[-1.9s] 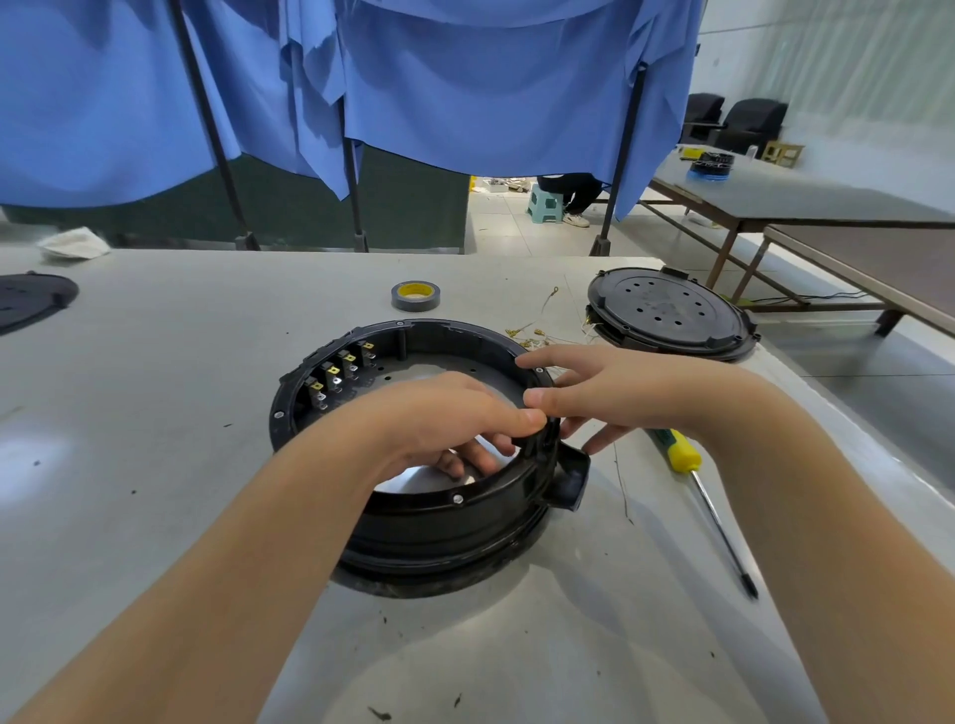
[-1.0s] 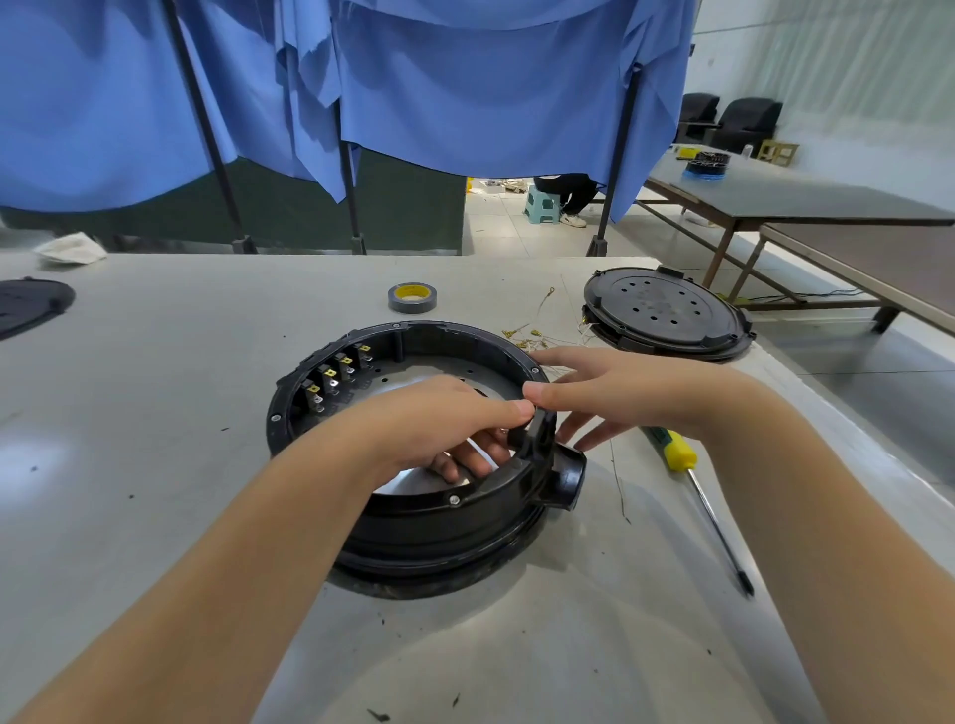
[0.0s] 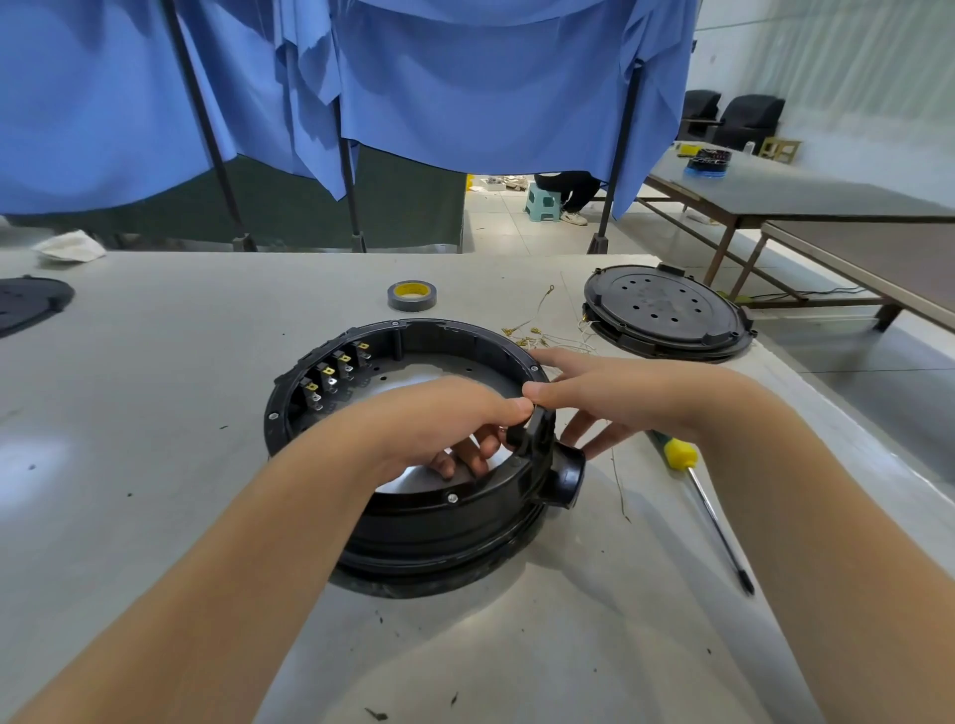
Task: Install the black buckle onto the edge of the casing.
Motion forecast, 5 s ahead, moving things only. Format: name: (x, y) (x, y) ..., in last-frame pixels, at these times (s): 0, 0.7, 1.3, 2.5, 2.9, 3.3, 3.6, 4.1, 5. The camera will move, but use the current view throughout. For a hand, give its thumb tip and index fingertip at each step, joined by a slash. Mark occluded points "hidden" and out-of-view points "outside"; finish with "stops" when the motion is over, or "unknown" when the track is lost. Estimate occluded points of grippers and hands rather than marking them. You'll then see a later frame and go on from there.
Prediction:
small black buckle: (521, 431) (521, 429) (536, 421) (546, 424) (543, 419) (539, 420) (540, 415) (533, 424) (522, 430)
left hand: (529, 401)/(512, 435) (531, 399)/(533, 387) (579, 420)/(568, 387) (565, 416)/(561, 382) (543, 406)/(542, 412) (543, 412)/(540, 419) (546, 411)/(545, 404) (543, 418)/(538, 422) (530, 405)/(524, 428)
right hand: (514, 386)/(516, 347) (511, 383)/(508, 351) (540, 384)/(515, 356) (539, 382)/(506, 348) (534, 387)/(499, 360) (536, 383)/(504, 354) (544, 384)/(503, 367) (537, 388)/(503, 360) (540, 377)/(514, 343)

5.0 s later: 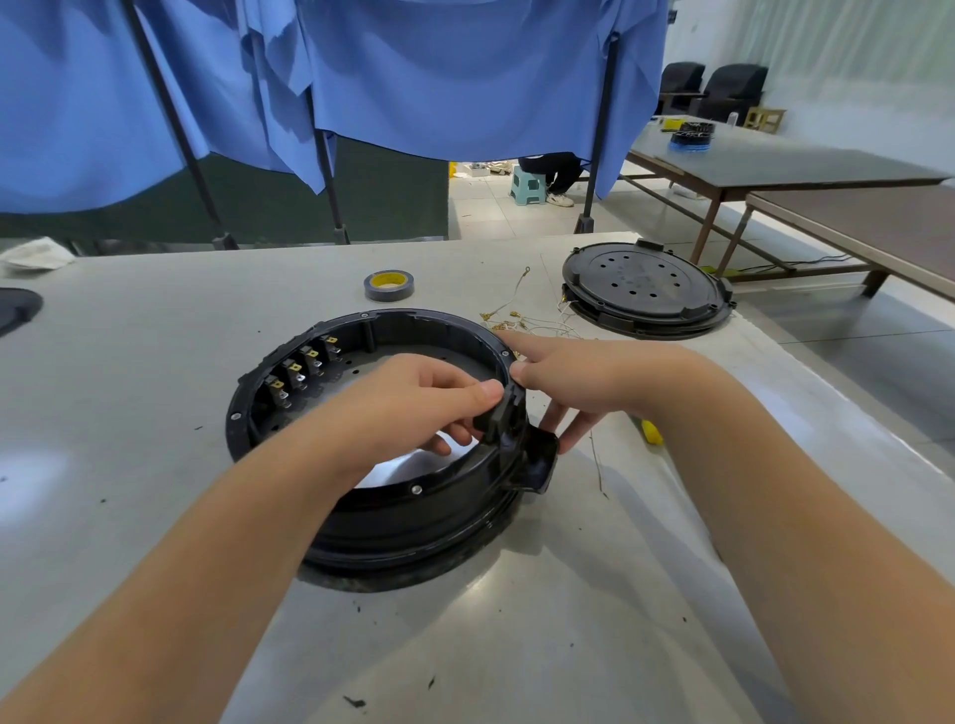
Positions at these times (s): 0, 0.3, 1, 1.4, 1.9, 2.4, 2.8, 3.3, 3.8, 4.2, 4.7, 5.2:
left hand: (500, 387)/(497, 411) (490, 388)/(501, 398) (490, 379)/(502, 397) (495, 370)/(500, 407) (498, 372)/(496, 409) (509, 381)/(496, 410) (511, 377)/(501, 404) (510, 377)/(504, 402) (511, 378)/(498, 400) (510, 377)/(499, 403) (506, 375)/(479, 377) (512, 373)/(497, 393)
right hand: (512, 359)/(487, 327) (514, 361)/(483, 329) (512, 360)/(485, 328) (513, 360)/(486, 327) (513, 360)/(487, 326) (515, 361)/(486, 326) (514, 362)/(481, 332) (513, 363)/(486, 329) (513, 363)/(490, 327) (499, 362)/(480, 357) (502, 401)/(487, 342) (485, 417)/(463, 359)

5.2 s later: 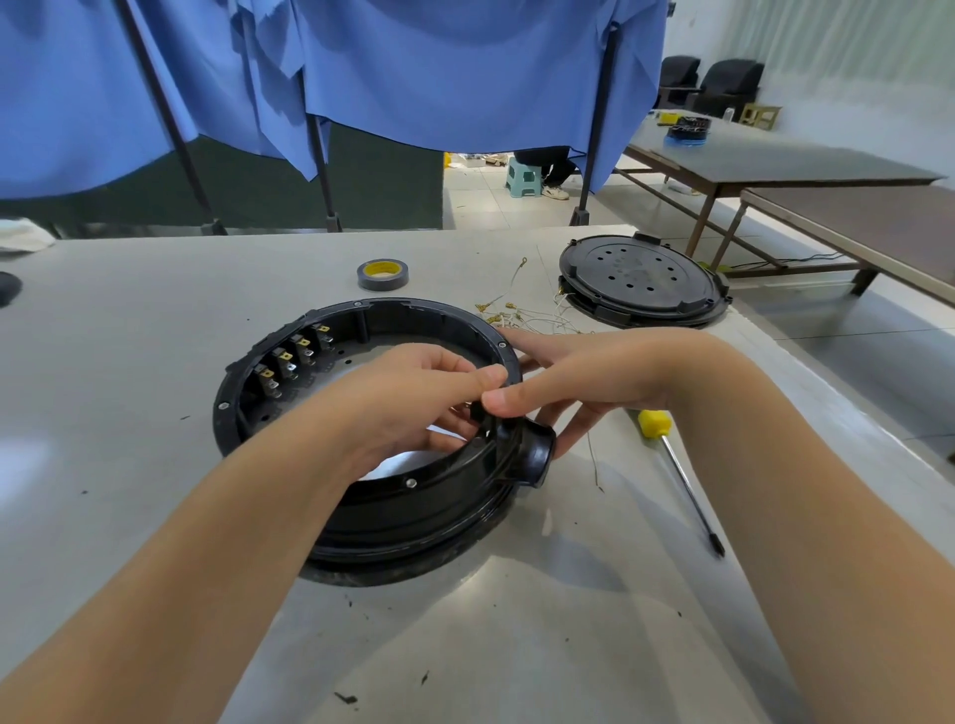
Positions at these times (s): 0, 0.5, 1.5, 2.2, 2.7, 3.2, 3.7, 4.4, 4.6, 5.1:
small black buckle: (482, 409) (483, 417) (486, 415) (484, 422) (485, 421) (486, 424) (489, 423) (557, 395) stops
left hand: (510, 364)/(493, 385) (507, 379)/(495, 396) (511, 373)/(495, 418) (484, 390)/(490, 397) (487, 395)/(495, 405) (492, 393)/(496, 391) (491, 393)/(500, 387) (356, 308)/(338, 286) (341, 336)/(298, 310) (348, 337)/(303, 313)
right hand: (482, 409)/(459, 350) (481, 419)/(472, 349) (483, 387)/(475, 387) (486, 411)/(470, 382) (489, 404)/(471, 370) (490, 410)/(471, 376) (493, 413)/(483, 385) (430, 335)/(473, 297) (420, 314)/(469, 283) (437, 331)/(446, 305)

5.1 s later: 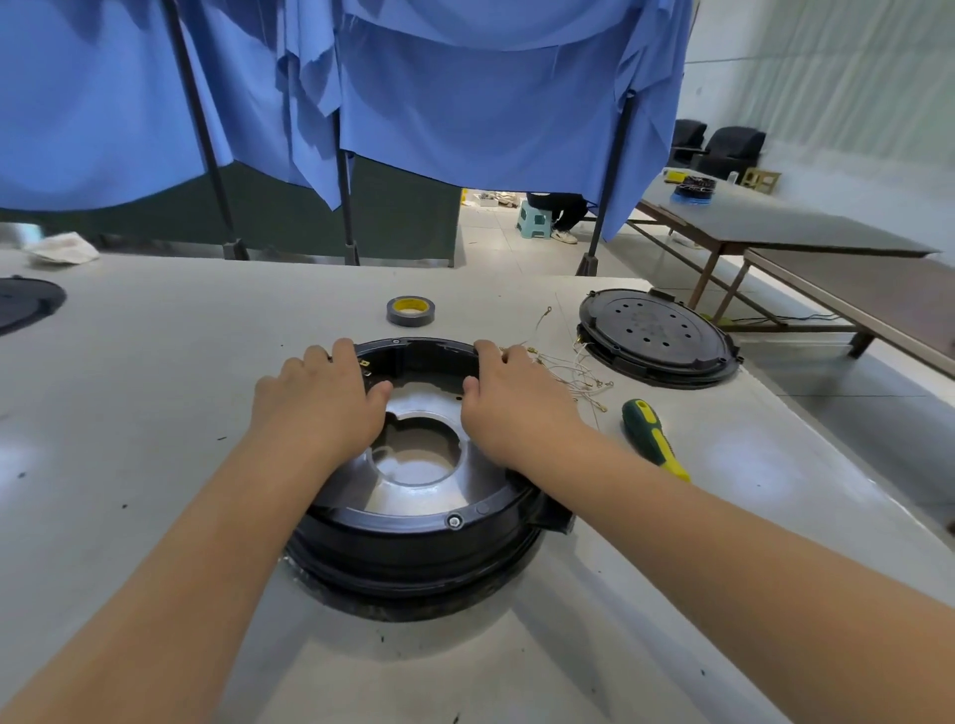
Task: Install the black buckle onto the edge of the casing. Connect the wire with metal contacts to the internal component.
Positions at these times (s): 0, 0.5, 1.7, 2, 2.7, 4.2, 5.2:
round black casing: (416, 476) (424, 486) (464, 500) stops
white wire with brass contacts: (555, 364) (555, 364) (536, 353) (536, 349) (513, 255) (399, 407) (417, 464)
left hand: (385, 372)/(343, 346) (389, 403)/(335, 357) (371, 366)/(349, 404) (369, 363)/(350, 403) (403, 296)/(378, 358) (426, 401)/(431, 408) (437, 427)/(426, 438)
right hand: (471, 373)/(479, 348) (451, 387)/(463, 337) (555, 372)/(554, 371) (560, 335)/(554, 337) (545, 257)/(534, 251) (429, 470)/(419, 499) (433, 451)/(441, 478)

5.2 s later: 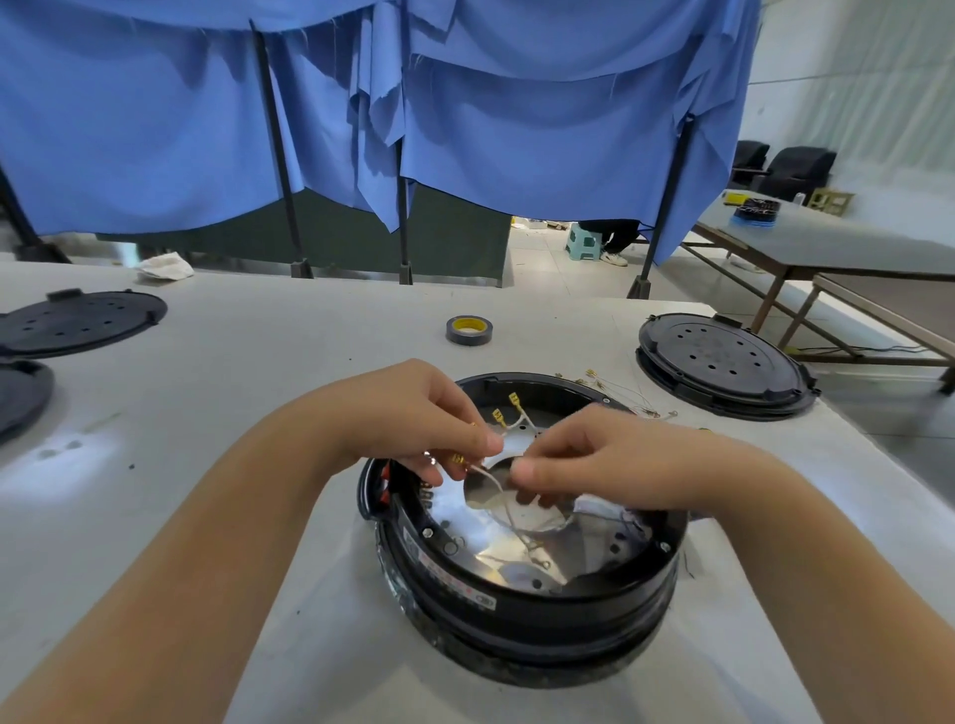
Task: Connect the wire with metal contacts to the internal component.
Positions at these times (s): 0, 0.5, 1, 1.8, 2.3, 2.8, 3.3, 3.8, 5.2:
white wire with brass contacts: (507, 478) (506, 479) (504, 490) (489, 499) stops
left hand: (506, 444)/(494, 454) (505, 456)/(506, 457) (499, 495)/(508, 443) (439, 381)/(446, 386) (412, 414)/(420, 386) (419, 443)/(412, 390) stops
right hand: (503, 467)/(507, 495) (512, 416)/(527, 429) (512, 421)/(512, 440) (470, 453)/(471, 465) (446, 444)/(448, 439) (443, 442)/(444, 439) (441, 442)/(444, 441) (443, 439)/(446, 440) (440, 440)/(443, 450)

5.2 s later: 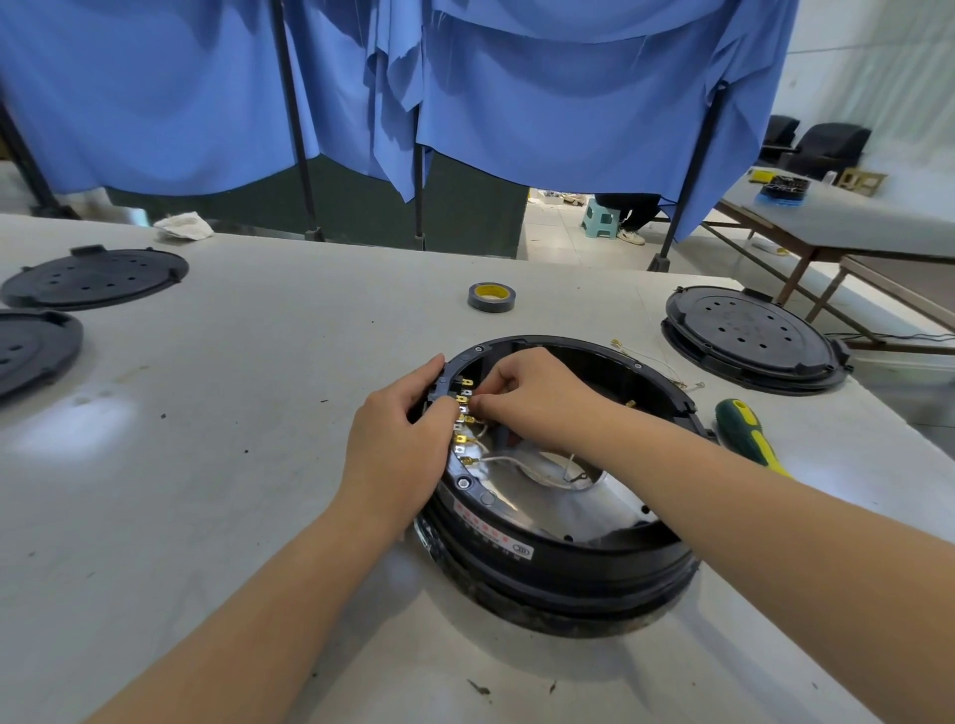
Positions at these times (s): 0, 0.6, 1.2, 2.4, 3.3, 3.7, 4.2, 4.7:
right hand: (468, 401)/(471, 410) (467, 397)/(467, 399) (476, 415)/(467, 420) (483, 418)/(467, 427) (481, 420)/(470, 417) (462, 423)/(466, 421) (459, 418)/(463, 424) (463, 415)/(471, 432)

